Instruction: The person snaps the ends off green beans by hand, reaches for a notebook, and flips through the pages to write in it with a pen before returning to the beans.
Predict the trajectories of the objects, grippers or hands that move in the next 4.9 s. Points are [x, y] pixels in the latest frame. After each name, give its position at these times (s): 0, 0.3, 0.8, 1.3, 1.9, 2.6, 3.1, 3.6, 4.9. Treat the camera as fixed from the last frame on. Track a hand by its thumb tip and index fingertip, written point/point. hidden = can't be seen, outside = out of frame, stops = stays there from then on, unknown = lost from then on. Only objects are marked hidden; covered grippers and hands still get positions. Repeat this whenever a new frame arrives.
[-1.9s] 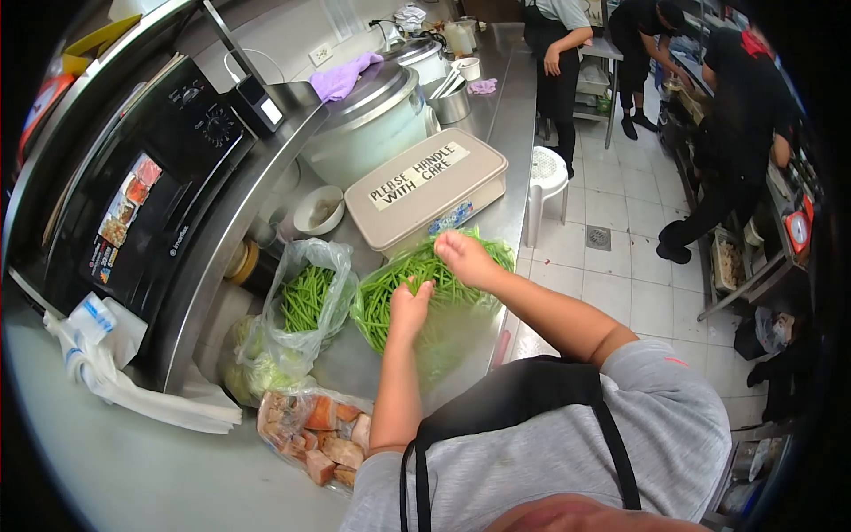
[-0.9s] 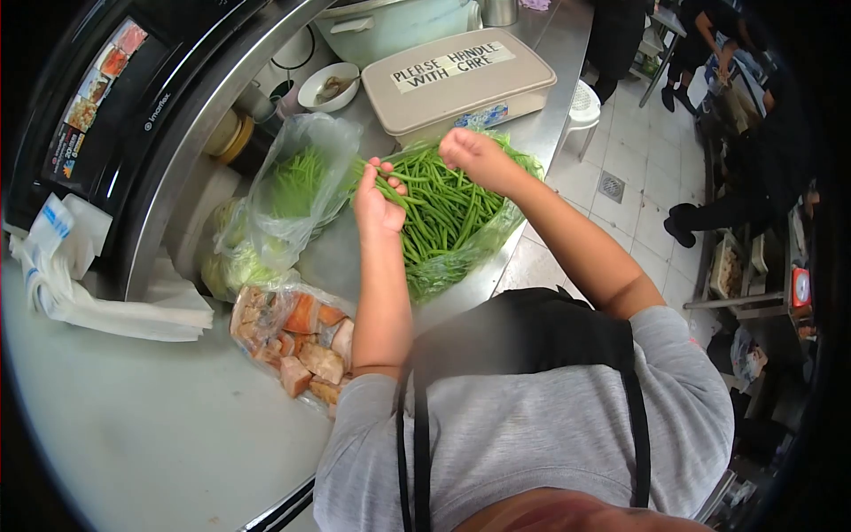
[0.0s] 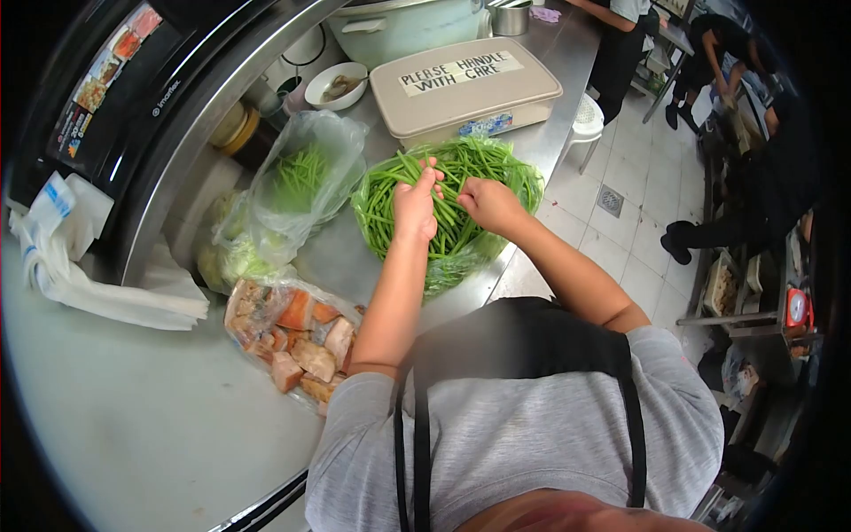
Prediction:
bunch of green beans: [425, 181] [425, 185] [424, 184] [445, 195] [411, 171] [427, 158] [437, 187] [440, 183] hidden
left hand: [428, 167]/[431, 159] [438, 178]/[441, 175] [435, 176]/[440, 176] [462, 193]/[454, 190] [417, 151]/[420, 154] [447, 150]/[445, 150] [444, 170]/[444, 168] [447, 163]/[448, 160] [314, 158]/[285, 157]
right hand: [460, 199]/[468, 197] [464, 164]/[460, 157] [473, 137]/[466, 146] [471, 174]/[473, 172] [457, 177]/[455, 181] [478, 185]/[484, 181] [472, 189]/[482, 189] [470, 194]/[472, 199] [483, 189]/[476, 176]

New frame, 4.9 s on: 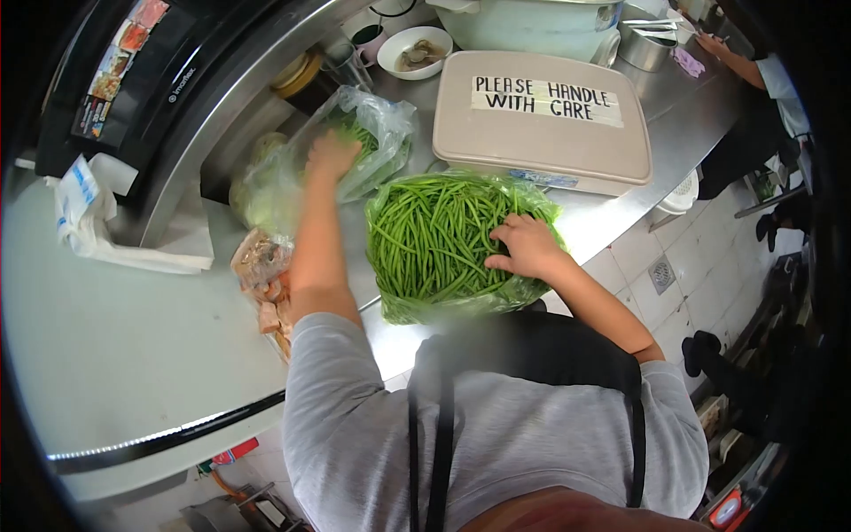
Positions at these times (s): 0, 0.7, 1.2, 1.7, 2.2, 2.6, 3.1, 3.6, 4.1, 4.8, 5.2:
bunch of green beans: hidden [470, 202] [429, 222] [388, 222] [431, 218] [436, 219] [392, 207] [392, 199] [397, 203] [386, 212] [388, 206]
left hand: [351, 140]/[325, 128] [422, 177]/[433, 180] [411, 203]/[427, 209] [386, 201]/[386, 219] [429, 220]/[435, 211] [439, 225]/[443, 216] [397, 202]/[412, 199] [372, 175]/[387, 180] [365, 175]/[377, 181] [350, 182]/[365, 188] [360, 177]/[382, 174]
right hand: [496, 256]/[499, 236] [464, 228]/[469, 218] [452, 230]/[464, 230] [438, 234]/[457, 216] [453, 215]/[459, 209] [449, 207]/[447, 197] [482, 214]/[480, 190] [433, 221]/[437, 217] [434, 214]/[436, 221] [458, 206]/[448, 212] [439, 226]/[440, 238]

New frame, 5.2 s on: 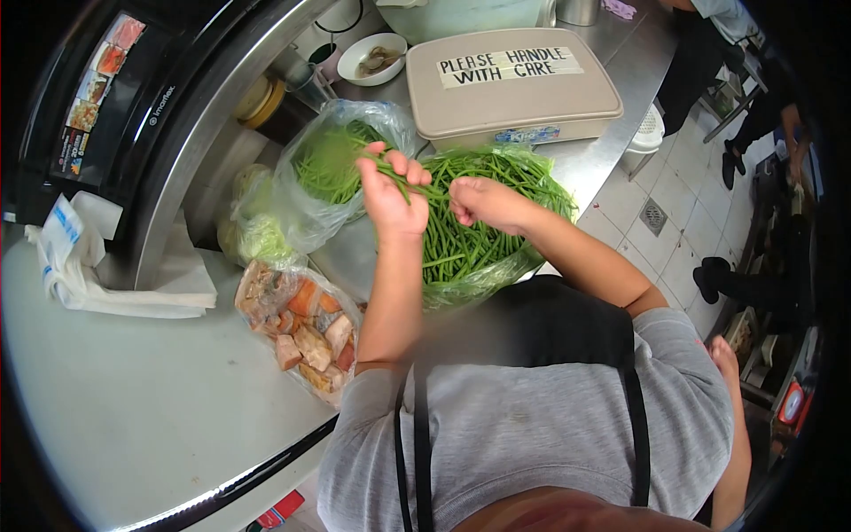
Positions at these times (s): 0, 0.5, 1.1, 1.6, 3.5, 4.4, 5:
bunch of green beans: [398, 178] [430, 186] [432, 199] [439, 192] hidden hidden hidden
left hand: [363, 155]/[385, 147] [428, 173]/[449, 188] [453, 208]/[451, 206] [449, 193]/[452, 198] [406, 195]/[415, 221] [406, 172]/[396, 180] [451, 153]/[455, 154]
right hand: [448, 193]/[452, 207] [449, 167]/[450, 163] [444, 177]/[442, 174] [462, 182]/[462, 174] unknown

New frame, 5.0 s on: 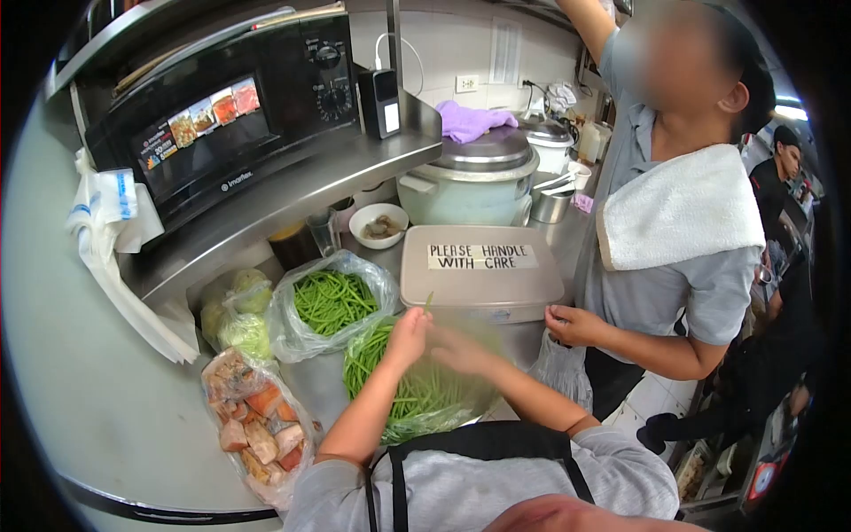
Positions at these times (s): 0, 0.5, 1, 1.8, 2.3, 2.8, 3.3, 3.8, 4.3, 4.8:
bunch of green beans: [425, 309] [415, 317] [428, 331] [424, 350] hidden hidden hidden hidden hidden hidden
bunch of green beans: hidden hidden hidden hidden hidden [416, 361] [421, 358] [407, 336] [421, 348] [421, 338]
left hand: [425, 318]/[427, 319] [416, 323]/[426, 324] [426, 335]/[433, 337] [425, 353]/[429, 358] [341, 300]/[337, 292] [423, 344]/[427, 349] [425, 358]/[428, 365] [420, 340]/[421, 342] [427, 351]/[426, 355] [430, 343]/[430, 346]
right hand: [433, 354]/[430, 332] [437, 355]/[437, 362] [450, 324]/[452, 332] [436, 336]/[444, 339] [436, 367]/[450, 368] [432, 376]/[440, 374] [449, 349]/[451, 345] [460, 338]/[459, 342] [444, 345]/[441, 333] [446, 341]/[447, 338]

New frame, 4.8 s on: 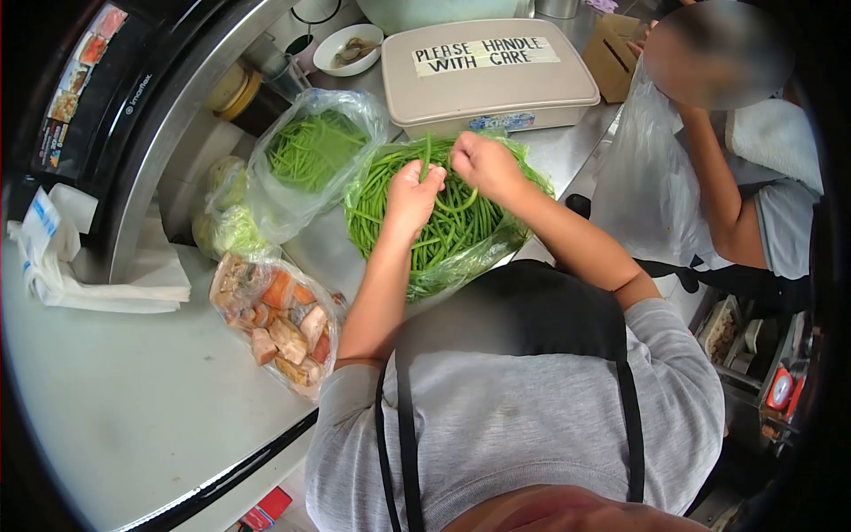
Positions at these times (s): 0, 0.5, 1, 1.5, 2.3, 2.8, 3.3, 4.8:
bunch of green beans: [425, 165] [398, 171] [413, 169] [401, 182] hidden hidden hidden hidden
left hand: [438, 169]/[440, 174] [404, 156]/[406, 160] [405, 150]/[412, 153] [380, 155]/[387, 160] [305, 140]/[293, 133] [389, 136]/[354, 109] [761, 369]/[772, 357] [761, 141]/[757, 133]
right hand: [459, 163]/[460, 159] [466, 178]/[468, 175] [484, 150]/[481, 161] [441, 207]/[444, 204] [474, 234]/[470, 221] [745, 302]/[766, 306] [758, 338]/[776, 305] [744, 192]/[740, 191]

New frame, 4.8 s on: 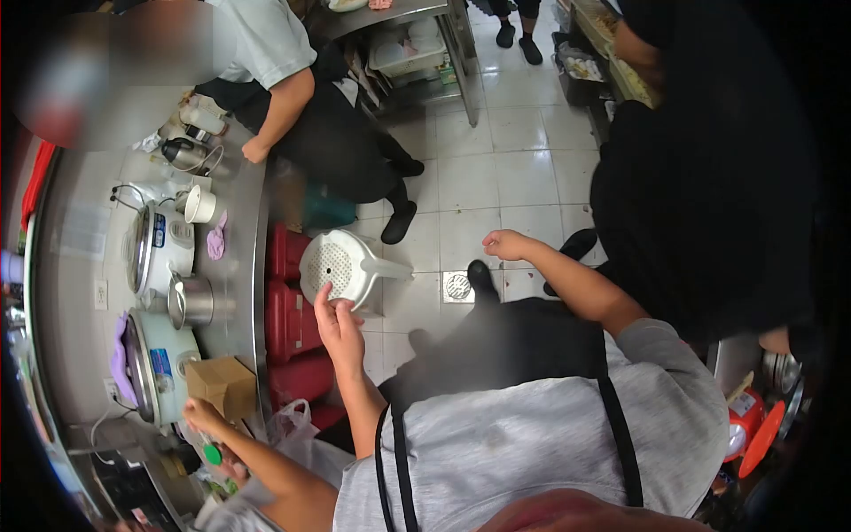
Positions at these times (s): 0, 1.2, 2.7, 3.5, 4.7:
left hand: [338, 301]/[331, 285] [373, 48]/[374, 56] [375, 83]/[373, 83] [382, 73]/[382, 75] [373, 76]/[374, 77]
right hand: [488, 251]/[489, 246] [407, 4]/[405, 1] [395, 18]/[393, 9] [408, 9]/outside [415, 1]/outside

